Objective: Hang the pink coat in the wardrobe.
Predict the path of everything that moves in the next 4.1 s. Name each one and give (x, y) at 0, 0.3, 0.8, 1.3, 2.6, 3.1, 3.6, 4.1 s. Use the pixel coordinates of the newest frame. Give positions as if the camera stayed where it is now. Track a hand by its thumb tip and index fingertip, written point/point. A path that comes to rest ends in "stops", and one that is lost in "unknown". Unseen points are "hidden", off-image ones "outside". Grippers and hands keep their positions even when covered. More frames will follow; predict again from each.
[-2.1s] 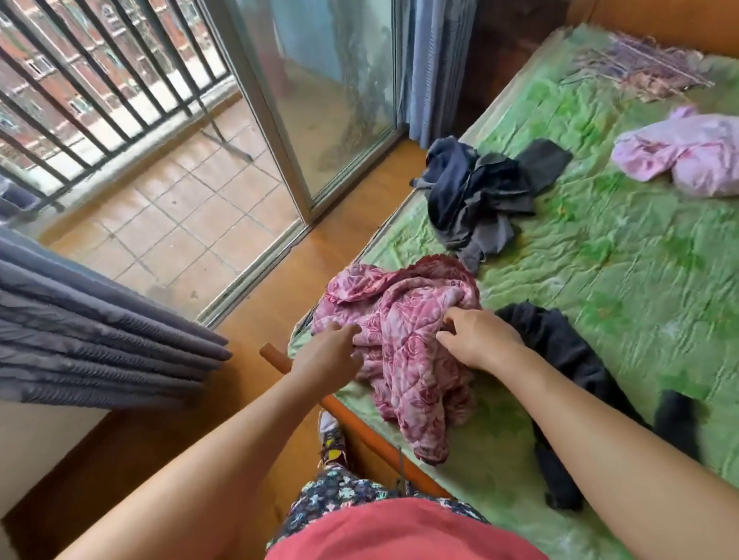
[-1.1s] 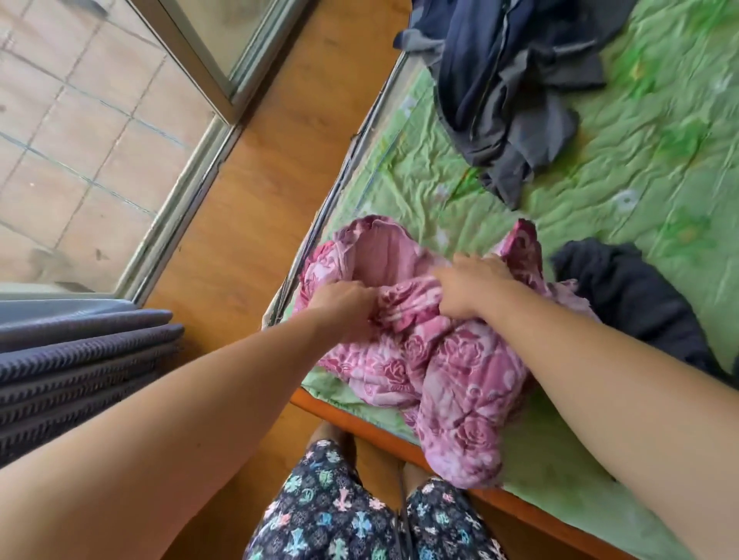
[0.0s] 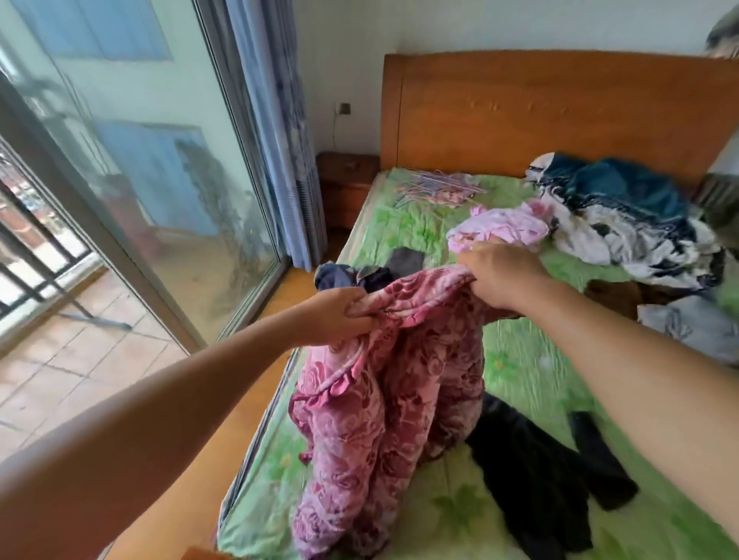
pink floral quilted coat: (387, 387) (402, 424) (411, 427) (396, 440) (401, 425) (386, 348) (378, 329) (470, 326)
left hand: (375, 324)/(355, 319) (413, 395)/(409, 385) (436, 418)/(443, 420) (461, 362)/(488, 363) (390, 323)/(417, 311) (331, 231)/(366, 210) (293, 144)/(326, 131) (365, 85)/(394, 68)
right hand: (482, 277)/(463, 266) (495, 358)/(489, 322) (488, 483)/(508, 488) (453, 448)/(475, 454) (483, 424)/(480, 390) (540, 318)/(513, 259) (648, 213)/(640, 171) outside

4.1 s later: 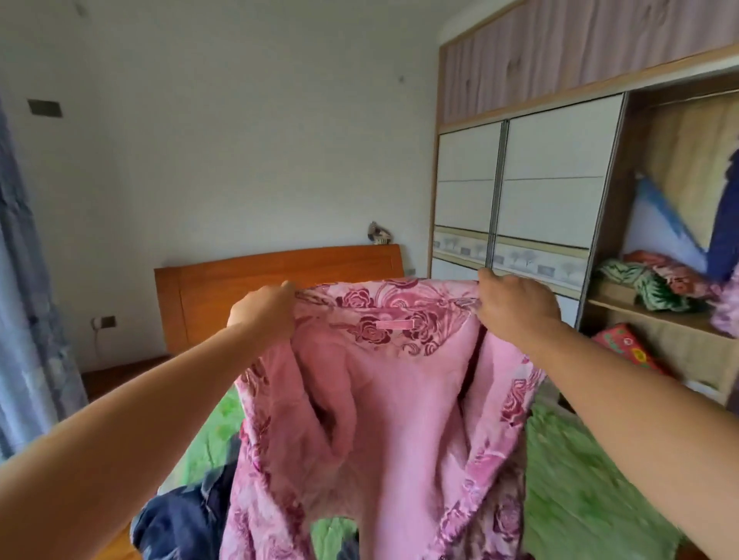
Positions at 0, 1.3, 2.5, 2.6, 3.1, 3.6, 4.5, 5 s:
pink floral quilted coat: (381, 427) outside outside outside outside (704, 273) (667, 208) (681, 190)
left hand: (274, 309)/(287, 296) outside outside (737, 263)/(732, 260) (669, 258)/(662, 254) (643, 245)/(640, 243) (639, 186)/(641, 185) (655, 167)/(656, 163)
right hand: (483, 300)/(487, 278) outside outside outside outside (717, 238)/(716, 236) (708, 183)/(710, 181) (731, 158)/(733, 156)

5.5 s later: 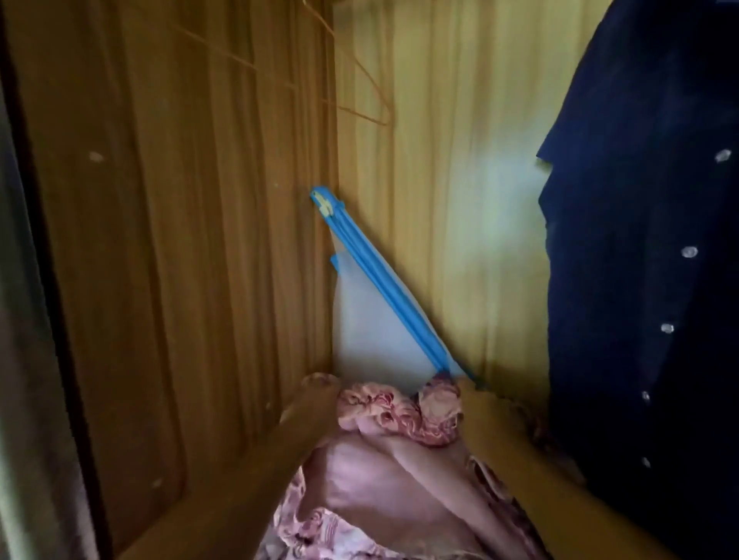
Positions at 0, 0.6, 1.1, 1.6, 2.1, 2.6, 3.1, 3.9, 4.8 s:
pink floral quilted coat: (398, 479) (388, 461) (388, 461) (388, 461) (388, 461) (388, 461) (388, 461) (402, 529) (418, 535)
orange wire hanger: (294, 52) (294, 52) (294, 52) (294, 52) (303, 48) (399, 107) (389, 268) (352, 316) (401, 402)
left hand: (342, 415)/(342, 388) (361, 358)/(347, 335) (338, 154)/(332, 152) (245, 54)/outside (214, 38)/outside (268, 84)/(286, 20) (387, 238)/(374, 229) (352, 270)/(348, 284) (410, 364)/(404, 367)
right hand: (466, 397)/(460, 383) (444, 358)/(452, 354) (433, 150)/(443, 154) (423, 108)/(444, 119) (451, 137)/(463, 139) (496, 154)/(532, 119) (520, 296)/(505, 295) (527, 355)/(526, 350) (458, 390)/(458, 370)

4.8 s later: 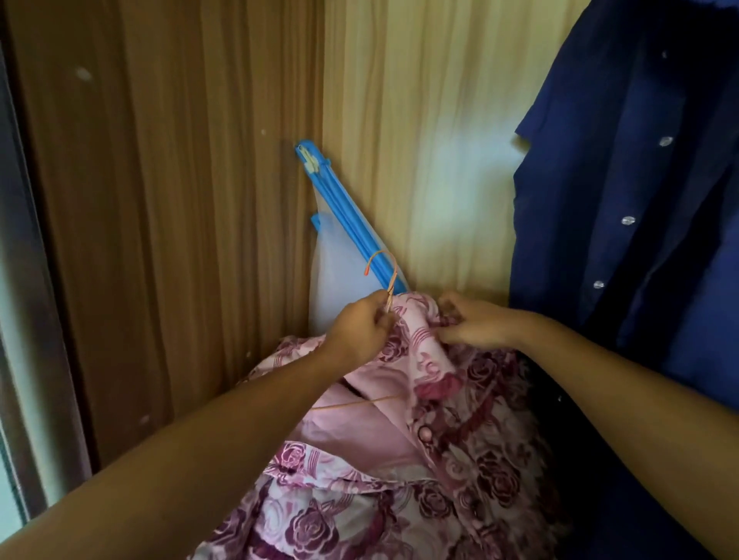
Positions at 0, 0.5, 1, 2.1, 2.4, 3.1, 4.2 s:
pink floral quilted coat: (398, 450) (382, 452) (400, 465) (397, 375) (408, 293) (400, 138) (371, 105)
orange wire hanger: (375, 352) (361, 328) (388, 356) (422, 231) (433, 143) outside outside
left hand: (391, 314)/(385, 316) (371, 279)/(371, 285) (387, 329)/(387, 331) (379, 217)/(369, 220) (387, 191)/(381, 141) outside outside
right hand: (432, 337)/(433, 320) (466, 300)/(465, 291) (441, 332)/(442, 325) (470, 240)/(462, 210) (474, 172)/(469, 128) outside outside

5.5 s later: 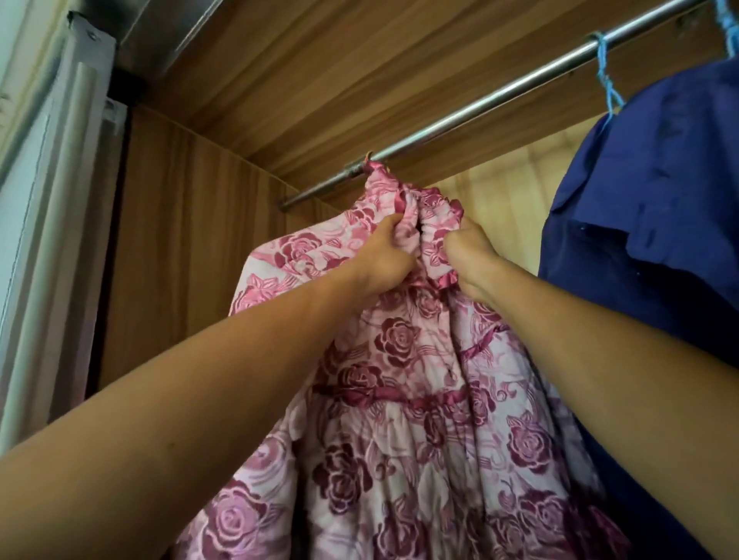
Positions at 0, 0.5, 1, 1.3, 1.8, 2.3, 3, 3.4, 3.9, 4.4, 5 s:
pink floral quilted coat: (404, 393) (368, 432) (368, 493) (368, 493) (368, 493) (368, 493) (368, 493) (368, 493) hidden hidden hidden
white sliding wardrobe door with tree band: (35, 277) (35, 277) (35, 277) (35, 277) (35, 277) outside outside outside hidden hidden hidden
left hand: (413, 263)/(397, 218) (420, 412)/(418, 412) outside outside outside outside outside unknown
right hand: (431, 231)/(424, 222) (437, 397)/(435, 392) outside outside outside outside outside outside unknown

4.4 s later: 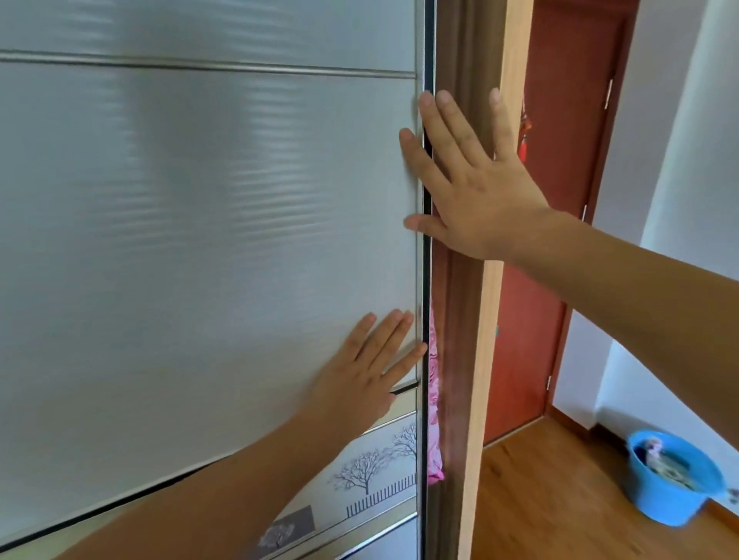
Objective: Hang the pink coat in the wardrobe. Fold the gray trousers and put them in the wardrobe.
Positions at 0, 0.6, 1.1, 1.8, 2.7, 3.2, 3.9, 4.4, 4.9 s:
white sliding wardrobe door with tree band: (208, 346) (257, 342) (250, 361) outside stops
left hand: (391, 385)/(414, 330) (436, 373)/(458, 321) (447, 377)/(458, 328) outside outside outside outside outside unknown
right hand: (408, 212)/(411, 123) (455, 207)/(464, 129) (472, 219)/(474, 158) (269, 525)/(280, 487) outside outside outside outside outside

